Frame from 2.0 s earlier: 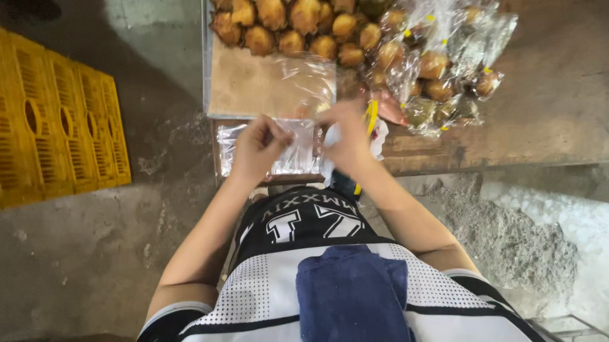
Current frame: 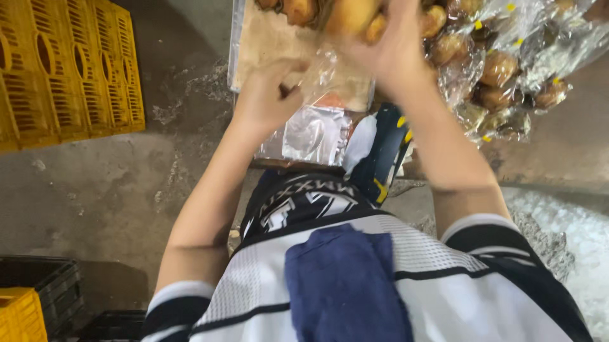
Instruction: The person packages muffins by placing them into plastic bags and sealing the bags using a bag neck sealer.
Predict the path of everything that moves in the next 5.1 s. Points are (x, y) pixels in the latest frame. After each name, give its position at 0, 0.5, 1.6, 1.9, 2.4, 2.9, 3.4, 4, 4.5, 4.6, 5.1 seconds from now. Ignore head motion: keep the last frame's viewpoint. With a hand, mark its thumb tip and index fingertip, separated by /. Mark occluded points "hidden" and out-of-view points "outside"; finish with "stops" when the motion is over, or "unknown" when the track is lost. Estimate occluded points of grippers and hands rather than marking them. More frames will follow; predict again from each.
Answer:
golden muffin: (350, 15) hidden (332, 210) (323, 213) (336, 197) (387, 182) (463, 160) hidden hidden hidden hidden
clear plastic bag: (319, 71) (298, 123) (367, 196) (362, 206) (350, 187) (443, 145) (453, 157) hidden hidden hidden hidden
clear plastic bag: hidden hidden hidden hidden hidden hidden (297, 165) (298, 153) (306, 127) (308, 122) (294, 125)
left hand: (296, 90)/(305, 63) (299, 130)/(315, 95) (355, 199)/(350, 192) (349, 206)/(347, 206) (356, 187)/(353, 184) (399, 185)/(409, 166) unknown
right hand: (350, 41)/outside (322, 142)/(303, 129) (403, 190)/(408, 188) (349, 227)/(368, 211) (366, 187)/(361, 184) (395, 172)/(421, 158) (450, 163)/(459, 152) (315, 145)/(315, 144) (330, 130)/(334, 122) (341, 127)/(344, 119) (369, 117)/(367, 114)

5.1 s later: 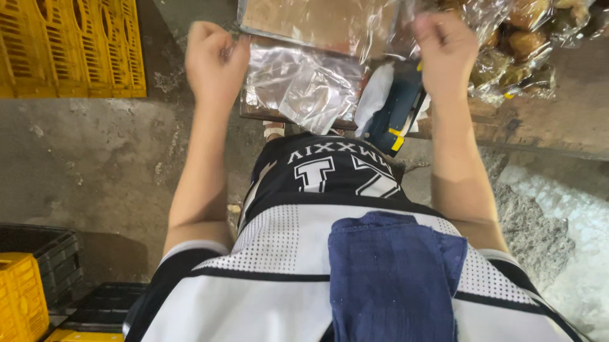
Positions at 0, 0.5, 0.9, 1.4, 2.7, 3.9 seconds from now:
golden muffin: hidden hidden hidden hidden outside (386, 78)
clear plastic bag: (328, 33) (355, 88) (355, 82) (345, 76) (338, 25) (346, 78)
left hand: (252, 43)/(240, 50) (354, 77)/(341, 73) (352, 69)/(333, 70) (354, 59)/(331, 44) (321, 42)/(329, 14) (345, 86)/(366, 46)
right hand: (412, 26)/(408, 25) (375, 65)/(379, 67) (377, 64)/(371, 67) (361, 66)/(365, 73) outside (369, 97)/(396, 69)

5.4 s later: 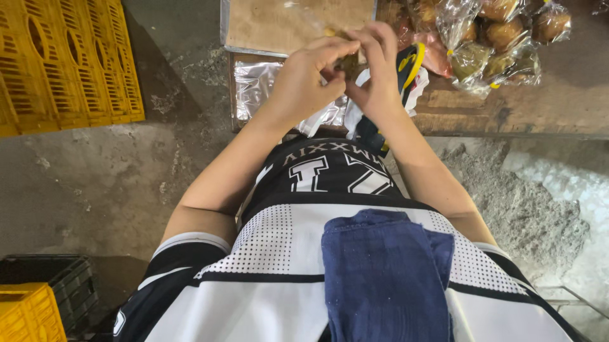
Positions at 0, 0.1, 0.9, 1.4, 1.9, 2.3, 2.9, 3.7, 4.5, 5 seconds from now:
golden muffin: (346, 57) (352, 56) (347, 76) (346, 81) (318, 97) (341, 126) (348, 141) (360, 131) hidden hidden
clear plastic bag: (328, 38) (348, 54) (347, 68) (349, 70) (318, 69) (386, 96) (366, 134) (371, 126) hidden hidden
clear plastic bag: hidden hidden hidden hidden hidden hidden hidden hidden (317, 94) (361, 21)
left hand: (343, 77)/(355, 45) (348, 71)/(354, 46) (326, 63)/(331, 55) (341, 71)/(347, 64) (345, 112)/(342, 73) (363, 115)/(358, 107) (374, 136)/(367, 132) (382, 111)/(378, 109) (308, 39)/(330, 19) (310, 60)/(310, 59)
right hand: (338, 76)/(359, 33) (340, 80)/(350, 35) (351, 86)/(347, 54) (338, 75)/(346, 51) (328, 80)/(335, 74) (419, 110)/(426, 88) (385, 134)/(385, 143) (381, 118)/(397, 89) (408, 52)/(410, 20) outside

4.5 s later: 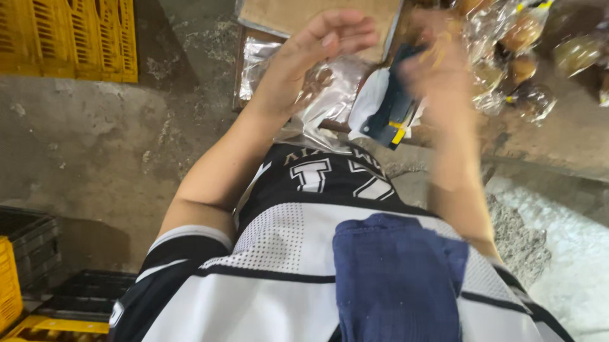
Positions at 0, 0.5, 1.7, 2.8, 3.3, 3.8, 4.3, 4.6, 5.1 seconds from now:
golden muffin: hidden hidden outside (366, 71) (368, 98) (353, 134) (417, 117) (455, 107) (519, 90)
clear plastic bag: (328, 95) (383, 29) (342, 32) (368, 61) (371, 91) (410, 123) (384, 138) (375, 125) (538, 87)
left hand: (331, 36)/(357, 20) (325, 58)/(325, 57) (327, 37)/(323, 26) (353, 85)/(383, 40) (375, 97)/(391, 53) (387, 134)/(376, 132) (381, 142)/(373, 136) (369, 125)/(369, 122) (360, 46)/(362, 31)
right hand: (422, 70)/(430, 39) outside (411, 3)/outside (365, 90)/(383, 55) (380, 95)/(384, 87) (462, 125)/(491, 111) (388, 146)/(391, 150) (384, 128)/(377, 119) (492, 76)/(532, 71)

